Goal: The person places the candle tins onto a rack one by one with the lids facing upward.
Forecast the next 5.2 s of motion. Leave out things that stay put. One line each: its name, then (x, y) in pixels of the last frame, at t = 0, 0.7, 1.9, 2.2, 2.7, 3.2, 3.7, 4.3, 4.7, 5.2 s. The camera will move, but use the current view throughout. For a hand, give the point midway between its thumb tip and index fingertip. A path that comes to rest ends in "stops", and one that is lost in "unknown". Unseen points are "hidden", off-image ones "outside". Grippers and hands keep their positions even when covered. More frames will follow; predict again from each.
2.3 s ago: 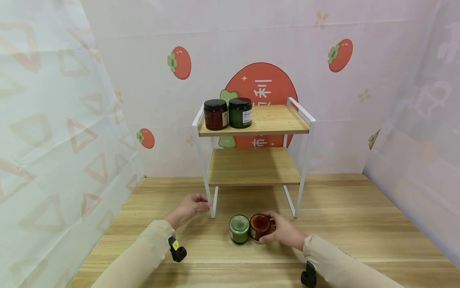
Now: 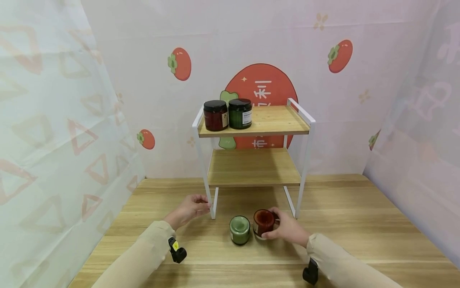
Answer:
amber candle jar with silver lid: (264, 223) (270, 197) (268, 202) (268, 201) (270, 193) (274, 179) (274, 158) (274, 120) (272, 100) (267, 100)
right hand: (264, 227) (269, 198) (268, 199) (268, 197) (271, 189) (275, 175) (275, 153) (276, 113) (273, 93) (268, 92)

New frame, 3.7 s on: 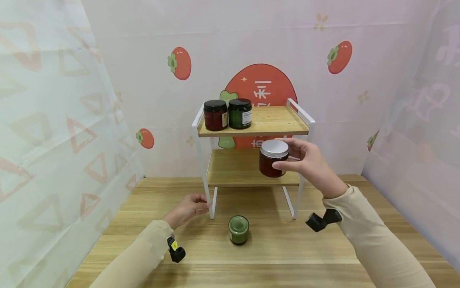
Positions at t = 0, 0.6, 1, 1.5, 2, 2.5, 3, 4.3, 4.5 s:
amber candle jar with silver lid: (274, 158) (274, 120) (272, 100) (268, 100) (266, 107) (265, 111) stops
right hand: (275, 153) (276, 113) (273, 93) (268, 93) (267, 99) (265, 103) (265, 106) (267, 102) (271, 98)

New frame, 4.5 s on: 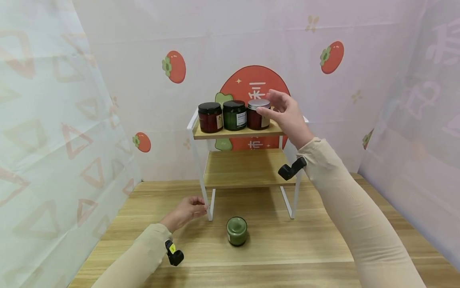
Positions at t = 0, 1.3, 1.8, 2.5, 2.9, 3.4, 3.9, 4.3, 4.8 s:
right hand: (264, 99) (253, 147) (238, 189) (234, 215) (235, 223) (236, 227) (236, 230) (236, 234) (236, 235)

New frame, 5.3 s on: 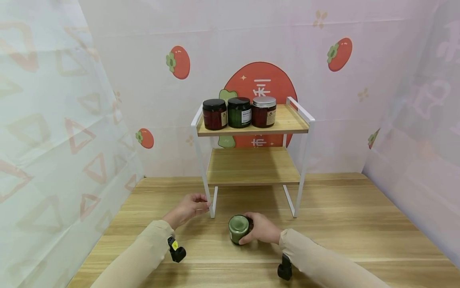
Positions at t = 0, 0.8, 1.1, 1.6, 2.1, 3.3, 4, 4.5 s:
green candle jar with black lid: (240, 229) (249, 198) (251, 194) (254, 195) (254, 194) (259, 185) (275, 158) (292, 126)
right hand: (239, 232) (247, 199) (248, 194) (250, 191) (252, 189) (258, 181) (277, 154) (294, 119)

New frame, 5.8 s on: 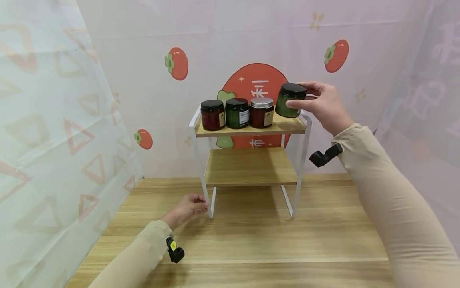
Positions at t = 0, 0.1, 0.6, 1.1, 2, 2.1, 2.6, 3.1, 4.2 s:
green candle jar with black lid: (290, 100) (290, 100) (289, 102) (288, 104) (286, 110) stops
right hand: (292, 94) (291, 95) (289, 95) (288, 96) (285, 102) (286, 102) (285, 103) (285, 104) (293, 96)

